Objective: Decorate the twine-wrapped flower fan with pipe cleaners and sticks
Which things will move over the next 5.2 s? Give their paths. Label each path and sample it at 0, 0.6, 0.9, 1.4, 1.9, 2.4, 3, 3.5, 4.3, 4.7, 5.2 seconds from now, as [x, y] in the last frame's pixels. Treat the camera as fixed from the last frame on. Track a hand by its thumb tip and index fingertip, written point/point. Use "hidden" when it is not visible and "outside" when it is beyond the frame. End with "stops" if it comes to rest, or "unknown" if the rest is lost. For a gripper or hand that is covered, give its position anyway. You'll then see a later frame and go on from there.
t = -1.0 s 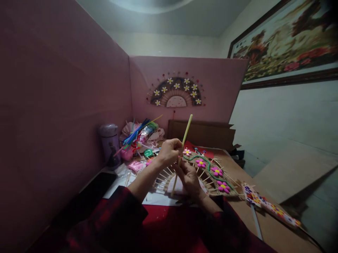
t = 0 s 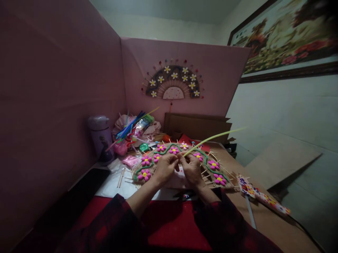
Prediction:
yellow-green pipe cleaner: [210, 138] [223, 140] [225, 141] [238, 158] [252, 174] [212, 142] [224, 138] [230, 144] [220, 138] [213, 148] [238, 144]
left hand: [181, 159]/[180, 166] [177, 159]/[180, 164] [175, 159]/[177, 165] [177, 157]/[178, 164] [180, 157]/[181, 162] [182, 157]/[180, 163] [183, 155]/[180, 162] [182, 154]/[181, 161] [174, 161]/[176, 164] [177, 155]/[179, 158] [175, 159]/[178, 162]

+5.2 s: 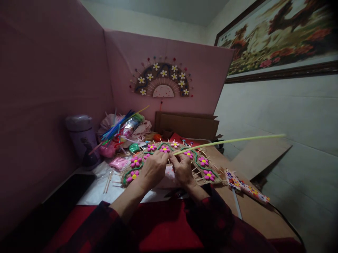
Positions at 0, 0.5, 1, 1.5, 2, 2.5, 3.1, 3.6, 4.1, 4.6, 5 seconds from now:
yellow-green pipe cleaner: [225, 141] [210, 149] [210, 147] [206, 149] [222, 149] [202, 149] [202, 150] [211, 139] [208, 147] [203, 148] [209, 145]
left hand: [166, 159]/[168, 162] [168, 154]/[168, 154] [165, 157]/[167, 161] [169, 154]/[170, 155] [166, 157]/[167, 161] [168, 154]/[170, 156] [169, 153]/[169, 155] [166, 157]/[168, 161] [167, 155]/[169, 158] [167, 153]/[168, 154] [166, 157]/[168, 160]

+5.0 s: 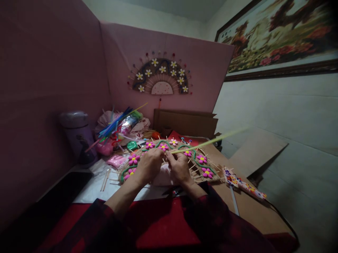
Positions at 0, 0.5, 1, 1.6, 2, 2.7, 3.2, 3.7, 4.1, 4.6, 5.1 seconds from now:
yellow-green pipe cleaner: [207, 143] [194, 144] [196, 146] [193, 148] [194, 145] [199, 139] [192, 144] [194, 146] [196, 144] [194, 146] [195, 147]

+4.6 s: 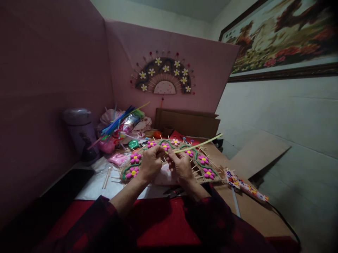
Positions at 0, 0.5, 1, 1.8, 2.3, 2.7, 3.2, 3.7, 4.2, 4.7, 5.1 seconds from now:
yellow-green pipe cleaner: [196, 145] [198, 147] [198, 146] [174, 148] [170, 150] [167, 151] [167, 149] [168, 150] [186, 158] [185, 156] [167, 152]
left hand: [163, 153]/[166, 155] [166, 153]/[167, 154] [164, 156]/[168, 159] [166, 148]/[164, 152] [167, 147]/[164, 151] [165, 152]/[164, 154] [168, 149]/[165, 152] [170, 151]/[170, 151] [167, 152]/[164, 154] stops
right hand: [168, 149]/[169, 155] [169, 149]/[169, 154] [167, 151]/[169, 159] [173, 151]/[169, 152] [170, 151]/[167, 151] [171, 154]/[167, 157] [170, 154]/[166, 157] [170, 156]/[167, 157] [167, 157]/[165, 159] [169, 156]/[167, 156] [170, 155]/[168, 156]

